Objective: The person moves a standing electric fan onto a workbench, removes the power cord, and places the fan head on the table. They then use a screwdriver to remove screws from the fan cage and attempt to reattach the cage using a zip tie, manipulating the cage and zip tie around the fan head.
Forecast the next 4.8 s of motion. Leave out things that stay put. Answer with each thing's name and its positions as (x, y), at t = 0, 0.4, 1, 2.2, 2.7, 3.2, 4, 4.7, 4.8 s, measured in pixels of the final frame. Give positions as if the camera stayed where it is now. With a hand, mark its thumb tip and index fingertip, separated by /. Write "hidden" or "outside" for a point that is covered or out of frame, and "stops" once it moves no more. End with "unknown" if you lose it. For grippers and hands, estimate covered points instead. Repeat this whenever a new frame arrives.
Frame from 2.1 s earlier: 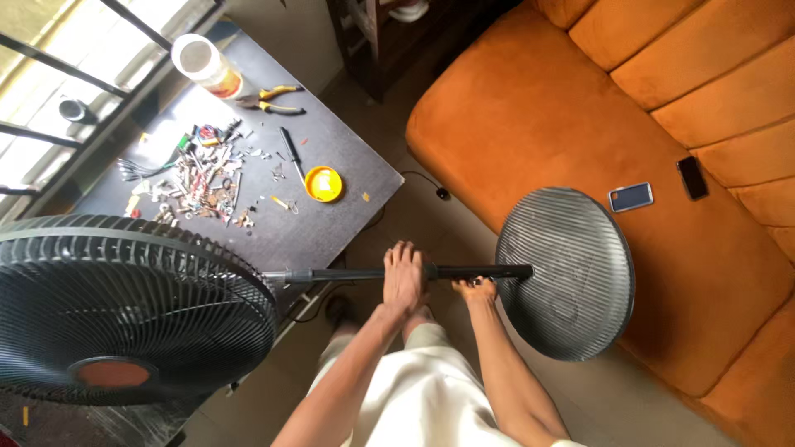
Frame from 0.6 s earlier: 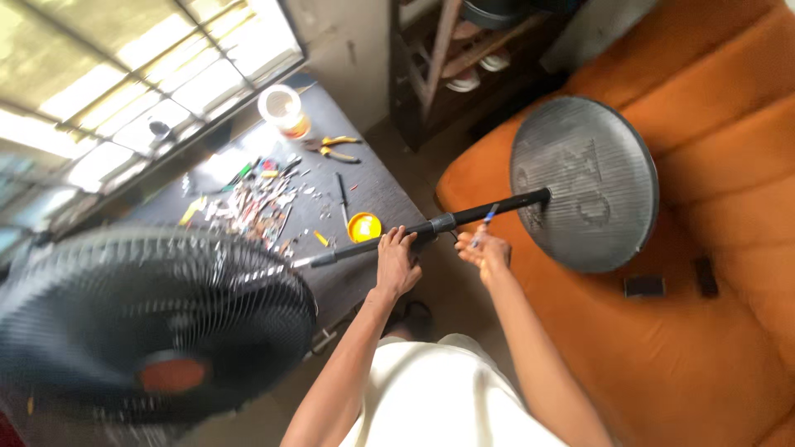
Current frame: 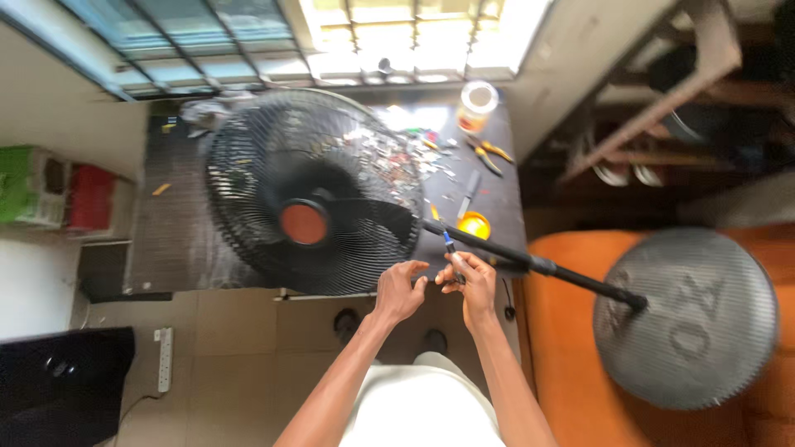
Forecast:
black standing fan: (342, 205) (342, 205) (323, 192) (337, 194) (340, 197) (340, 188) (332, 197) stops
small blue and clear screwdriver: (452, 253) (298, 185) (219, 77) (260, 57) (246, 48) (306, 69) (439, 163) (435, 172) (435, 172)
left hand: (424, 277)/(425, 265) (311, 190)/(314, 179) (326, 114)/(324, 71) (319, 108)/(321, 76) (324, 108)/(322, 80) (317, 108)/(317, 65) (423, 192)/(427, 187) (430, 199)/(435, 194) (432, 196)/(435, 191)
right hand: (456, 255)/(447, 257) (353, 200)/(351, 194) (303, 102)/(312, 102) (315, 84)/(327, 101) (313, 92)/(322, 97) (365, 114)/(366, 125) (445, 189)/(449, 190) (467, 189)/(471, 193) (466, 181)/(467, 187)

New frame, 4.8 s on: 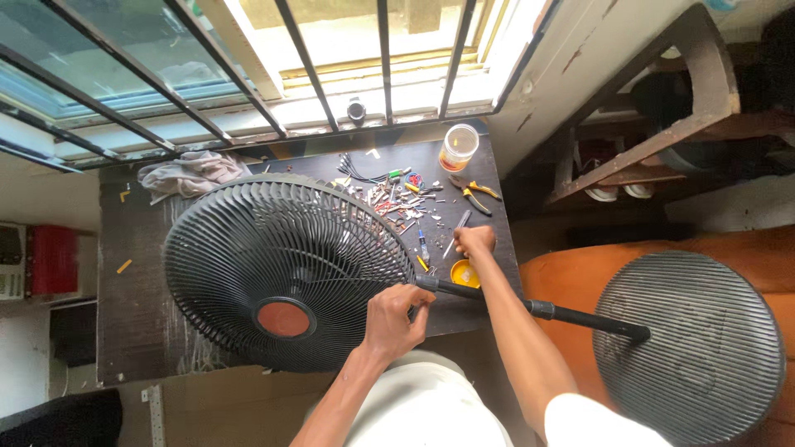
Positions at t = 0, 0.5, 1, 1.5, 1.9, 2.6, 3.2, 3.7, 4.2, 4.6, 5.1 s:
black-handled screwdriver: (458, 230) (385, 256) (253, 265) (255, 238) (259, 224) (256, 221) (259, 221) (246, 215) (255, 213) hidden hidden
left hand: (424, 304)/(427, 300) (336, 252)/(342, 247) (228, 228)/(240, 228) (260, 192)/(264, 161) (277, 219)/(278, 168) (275, 217)/(273, 167) (277, 217)/(277, 167) stops
right hand: (454, 233)/(455, 238) (398, 256)/(393, 257) (269, 265)/(266, 245) (259, 228)/(266, 209) (261, 214)/(269, 198) (258, 211)/(268, 195) (262, 211)/(271, 197) (254, 205)/(262, 204) (257, 202)/(276, 216) (262, 212)/(260, 192) (245, 205)/(255, 200)

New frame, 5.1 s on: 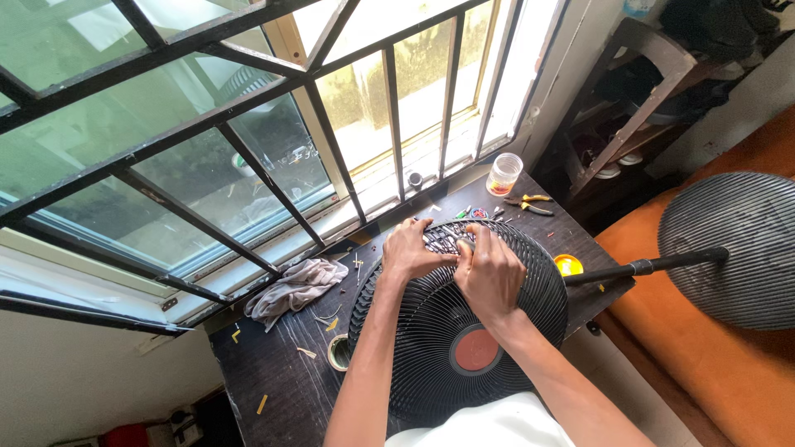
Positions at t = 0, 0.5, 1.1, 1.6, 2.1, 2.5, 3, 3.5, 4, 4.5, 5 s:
black-handled screwdriver: hidden hidden hidden hidden hidden (464, 240) (464, 240) (469, 243) (466, 242) (469, 243) (475, 252)
right hand: (461, 241)/(472, 232) (462, 257)/(450, 238) (459, 248)/(460, 238) (460, 236)/(472, 240) (461, 246)/(457, 228) (452, 237)/(469, 228) (458, 240)/(469, 235) (463, 234)/(474, 237) (464, 244)/(461, 220) (463, 244)/(473, 212) (468, 245)/(473, 241)

